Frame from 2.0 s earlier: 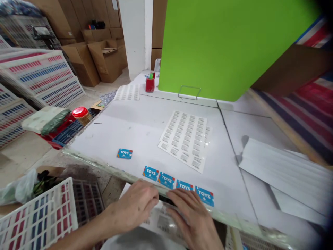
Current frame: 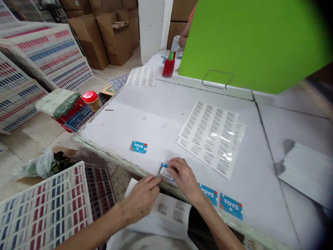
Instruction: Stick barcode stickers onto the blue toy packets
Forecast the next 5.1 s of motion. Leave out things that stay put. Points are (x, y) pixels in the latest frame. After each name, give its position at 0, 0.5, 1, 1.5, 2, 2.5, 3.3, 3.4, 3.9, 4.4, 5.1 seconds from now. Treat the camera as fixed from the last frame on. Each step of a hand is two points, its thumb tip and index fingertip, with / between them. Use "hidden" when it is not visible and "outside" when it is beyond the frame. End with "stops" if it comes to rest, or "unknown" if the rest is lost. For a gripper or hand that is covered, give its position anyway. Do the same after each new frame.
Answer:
white barcode sticker sheet: (160, 210) (160, 208) (159, 207) (160, 208) (164, 215) (165, 219) (165, 221) (162, 217) (160, 213) (160, 210) (160, 209)
white barcode sticker: hidden hidden hidden hidden hidden hidden (180, 214) (184, 220) (191, 181) stops
left hand: (156, 194)/(158, 199) (156, 193)/(158, 198) (155, 192)/(159, 193) (157, 192)/(158, 198) (167, 201)/(168, 200) (168, 197)/(170, 208) (165, 196)/(166, 207) (165, 194)/(165, 205) (175, 208)/(179, 210) (176, 205)/(180, 206) (178, 205)/(181, 203)
right hand: (170, 167)/(167, 171) (170, 167)/(167, 171) (166, 166)/(167, 156) (180, 175)/(186, 160) (185, 207)/(176, 205) (188, 218)/(177, 207) (194, 222)/(186, 217) (199, 218)/(193, 215) (197, 177)/(193, 180) stops

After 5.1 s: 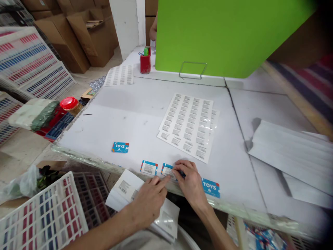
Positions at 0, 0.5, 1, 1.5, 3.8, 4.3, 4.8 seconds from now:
white barcode sticker sheet: (145, 205) (143, 205) (146, 212) (150, 208) (140, 212) (168, 223) (185, 234)
left hand: (161, 198)/(164, 195) (159, 198)/(164, 195) (160, 197)/(162, 206) (113, 192)/(114, 182) (167, 213)/(168, 224) (133, 199)/(134, 208) (150, 217)/(148, 224)
right hand: (174, 168)/(173, 171) (172, 163)/(181, 149) (180, 208)/(178, 205) (188, 205)/(186, 212) unknown

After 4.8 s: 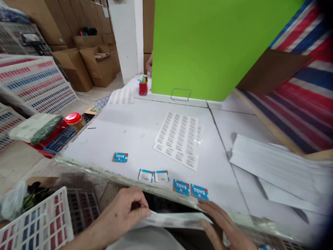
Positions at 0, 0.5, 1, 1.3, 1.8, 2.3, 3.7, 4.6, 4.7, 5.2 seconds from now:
white barcode sticker sheet: (174, 220) (164, 225) (167, 223) (168, 220) (167, 218) (165, 218) (187, 236) (186, 238) stops
white barcode sticker: hidden (164, 220) (167, 218) (167, 217) (166, 215) (167, 211) (185, 190) (182, 188) stops
left hand: (147, 209)/(145, 215) (161, 210)/(157, 222) (167, 208)/(165, 221) (165, 204)/(161, 220) (166, 203)/(160, 219) (165, 201)/(160, 218) (174, 209)/(178, 218) (175, 209)/(178, 214) (175, 208)/(178, 214) (170, 210)/(175, 214)

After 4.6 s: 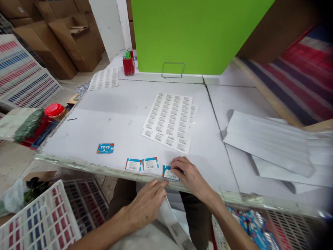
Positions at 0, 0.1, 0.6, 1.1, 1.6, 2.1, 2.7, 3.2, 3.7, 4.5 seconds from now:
white barcode sticker sheet: (173, 224) (173, 224) (173, 224) (173, 223) (173, 226) (164, 203) (164, 209) (171, 210) (202, 238) (207, 227)
white barcode sticker: hidden hidden hidden hidden hidden (172, 204) (169, 203) (178, 208) (210, 179) (202, 177)
left hand: (162, 196)/(166, 200) (163, 196)/(166, 200) (158, 197)/(163, 201) (159, 197)/(165, 199) (159, 197)/(166, 201) (152, 184)/(154, 191) (163, 193)/(160, 193) (166, 191)/(160, 191) (192, 211)/(189, 223) (196, 201)/(193, 206)
right hand: (172, 169)/(172, 173) (172, 169)/(172, 173) (172, 169)/(171, 173) (168, 164)/(169, 154) (179, 167)/(185, 154) (177, 208)/(177, 218) (176, 209)/(168, 203) (187, 209)/(180, 204) (221, 180)/(217, 181) (207, 171)/(206, 177)

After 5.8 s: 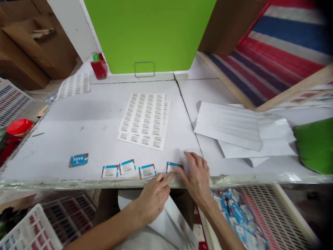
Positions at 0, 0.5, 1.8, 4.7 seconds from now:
blue toy packet: (147, 171) (147, 171) (128, 169) hidden
white barcode sticker sheet: (176, 217) (168, 210) (113, 206) (78, 200)
left hand: (167, 192)/(166, 195) (166, 197)/(165, 198) (102, 199)/(108, 203) (81, 196)/(85, 200)
right hand: (175, 165)/(182, 152) (175, 171)/(174, 167) (131, 174)/(123, 166) (113, 167)/(108, 160)

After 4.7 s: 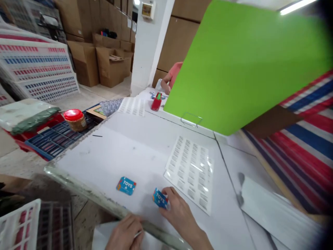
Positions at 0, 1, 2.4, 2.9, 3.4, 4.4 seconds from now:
white barcode sticker sheet: (146, 240) outside hidden hidden outside outside
blue toy packet: (160, 199) (172, 208) (169, 209) stops
blue toy packet: hidden (195, 219) (188, 218) stops
left hand: (141, 231)/(144, 240) (165, 232)/(167, 237) (135, 244)/(134, 243) unknown
right hand: (166, 208)/(162, 197) (201, 230)/(193, 214) (128, 197)/(132, 187) unknown

